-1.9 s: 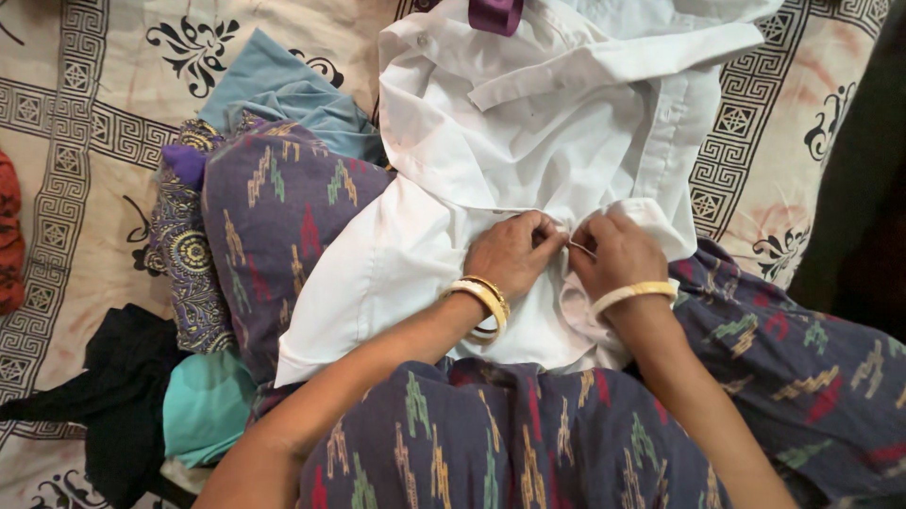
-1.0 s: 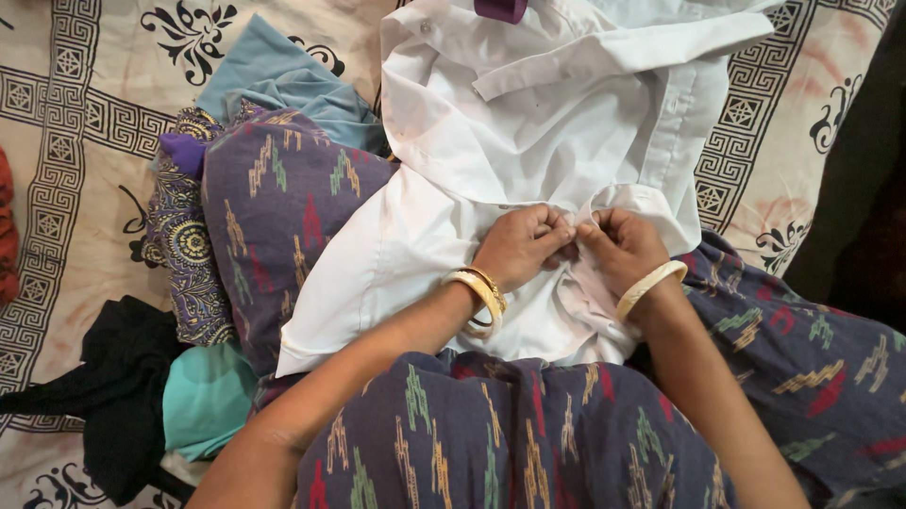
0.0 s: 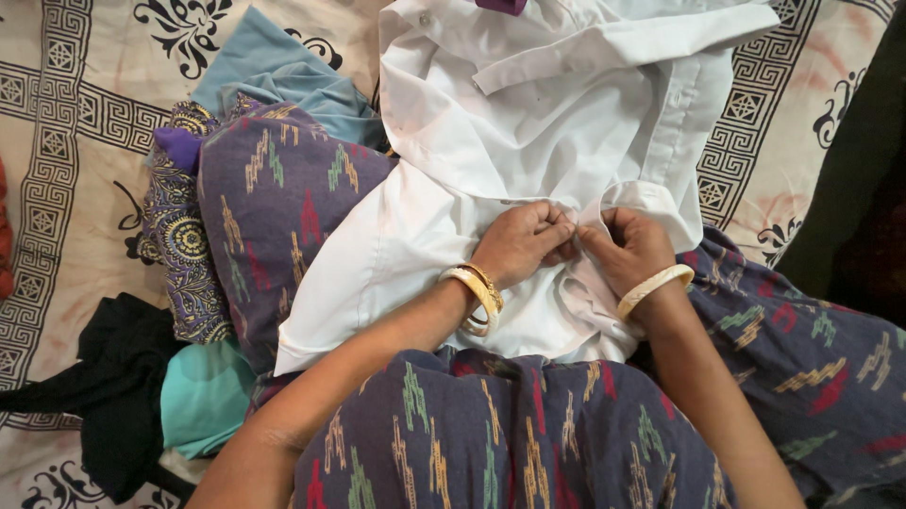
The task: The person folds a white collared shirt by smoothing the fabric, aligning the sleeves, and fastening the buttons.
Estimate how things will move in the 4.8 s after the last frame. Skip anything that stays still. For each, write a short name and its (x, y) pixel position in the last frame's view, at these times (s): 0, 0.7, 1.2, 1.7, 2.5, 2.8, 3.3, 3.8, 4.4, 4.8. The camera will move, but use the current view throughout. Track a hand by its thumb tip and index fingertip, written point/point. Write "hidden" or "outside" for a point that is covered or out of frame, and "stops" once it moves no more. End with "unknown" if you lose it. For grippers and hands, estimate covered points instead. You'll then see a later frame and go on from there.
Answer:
left hand: (568, 224)/(568, 233) (572, 224)/(571, 233) (569, 223)/(570, 232) (572, 224)/(572, 232) (573, 222)/(571, 230) (570, 221)/(571, 230) (565, 220)/(566, 224) (569, 210)/(569, 212) (575, 214)/(571, 215) (573, 206)/(571, 208)
right hand: (584, 230)/(583, 233) (609, 221)/(606, 227) (607, 231)/(605, 215) (594, 229)/(597, 215) (589, 219)/(592, 211) (586, 221)/(592, 210) (578, 222)/(577, 211) (588, 221)/(591, 208) (591, 217)/(613, 201) (583, 219)/(600, 216)

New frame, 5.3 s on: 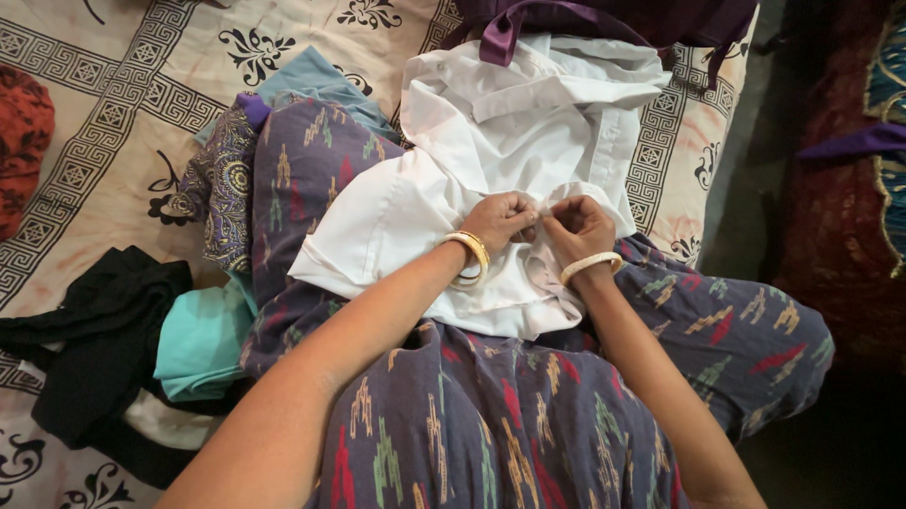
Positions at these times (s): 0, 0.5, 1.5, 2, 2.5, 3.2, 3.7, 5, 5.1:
right hand: (546, 217)/(556, 211) (548, 218)/(557, 212) (543, 220)/(558, 206) (545, 219)/(557, 209) (545, 218)/(555, 208) (547, 218)/(559, 210) (543, 222)/(557, 216) (533, 236)/(537, 220) (532, 240)/(538, 228)

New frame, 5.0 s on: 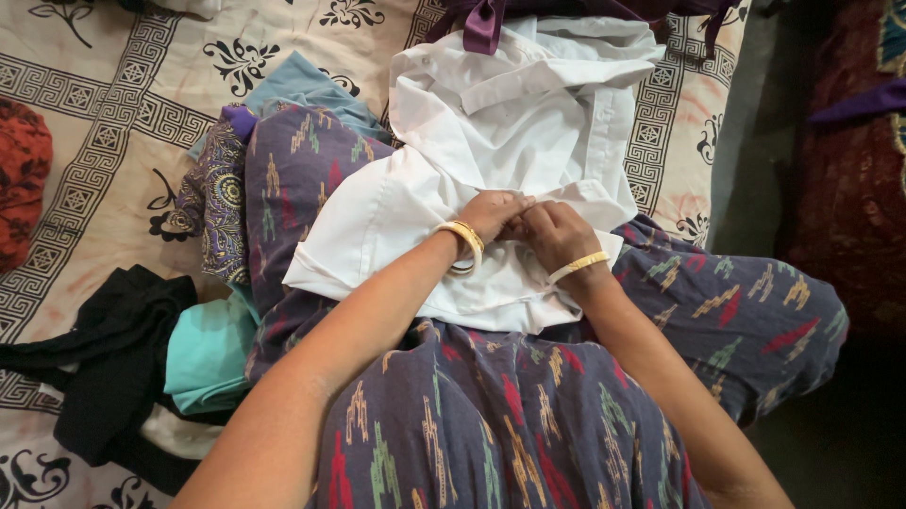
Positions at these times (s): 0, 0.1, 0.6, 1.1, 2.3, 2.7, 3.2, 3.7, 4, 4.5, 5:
left hand: (531, 198)/(527, 221) (530, 200)/(523, 222) (526, 208)/(520, 220) (526, 207)/(522, 219) (523, 204)/(513, 221) (524, 207)/(510, 228) (526, 222)/(525, 222) (528, 236)/(526, 235) (530, 243)/(531, 244) (528, 269)/(518, 265) (533, 303)/(508, 313)
right hand: (524, 229)/(527, 213) (524, 233)/(529, 221) (523, 234)/(529, 227) (533, 224)/(535, 218) (528, 206)/(533, 201) (524, 218)/(529, 210) (533, 217)/(535, 212) (541, 227)/(533, 230) (546, 236)/(540, 239) (575, 250)/(566, 253) (561, 254)/(599, 264)

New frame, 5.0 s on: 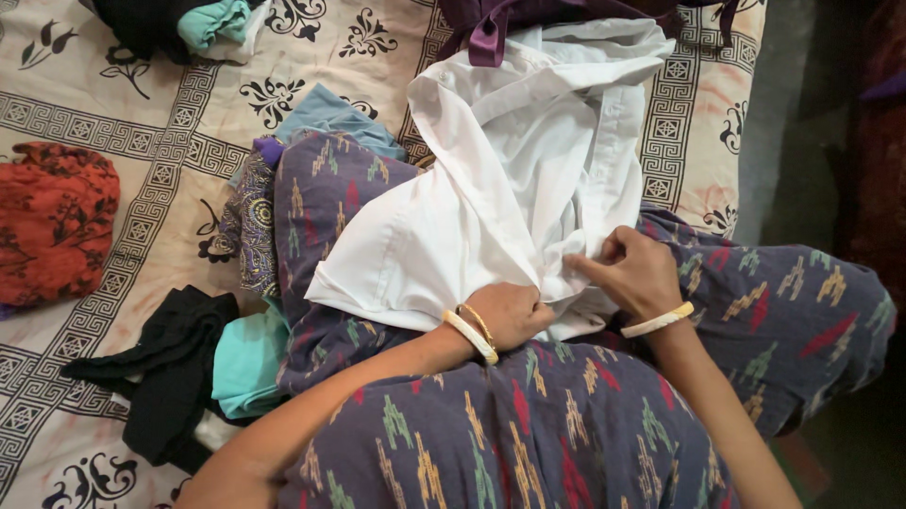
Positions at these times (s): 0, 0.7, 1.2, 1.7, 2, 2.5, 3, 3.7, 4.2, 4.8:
left hand: (547, 309)/(524, 320) (536, 286)/(519, 296) (506, 229)/(475, 209) (487, 214)/(492, 190) (498, 209)/(489, 183) (499, 191)/(491, 179) (496, 194)/(487, 187) (501, 201)/(490, 190) (498, 214)/(490, 210) (506, 222)/(495, 223)
right hand: (572, 259)/(613, 266) (606, 239)/(621, 233) (598, 242)/(611, 230) (606, 243)/(601, 218) (604, 240)/(589, 219) (588, 238)/(584, 214) (520, 233)/(534, 204) (526, 249)/(506, 217) (525, 256)/(499, 231) (526, 259)/(501, 236)

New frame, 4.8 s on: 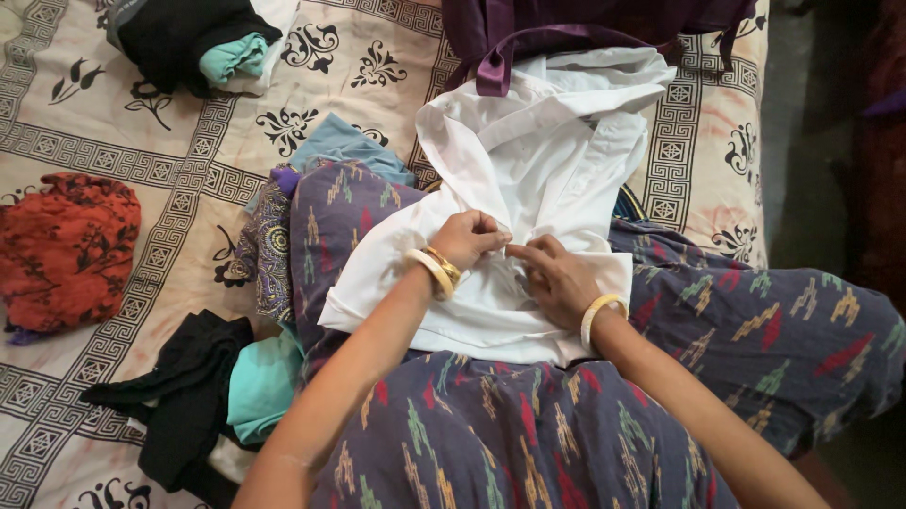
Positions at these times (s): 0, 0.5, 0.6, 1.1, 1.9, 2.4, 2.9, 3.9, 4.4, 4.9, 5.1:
left hand: (511, 238)/(501, 240) (540, 228)/(529, 225) (538, 229)/(531, 225) (537, 235)/(539, 228) (536, 237)/(524, 231) (534, 242)/(526, 232) (534, 244)/(517, 234) (534, 247)/(520, 241) stops
right hand: (532, 275)/(506, 252) (565, 238)/(580, 216) (568, 236)/(585, 216) (560, 236)/(574, 221) (537, 243)/(548, 236) (546, 242)/(555, 238) (547, 243)/(559, 242) (544, 252)/(554, 253) stops

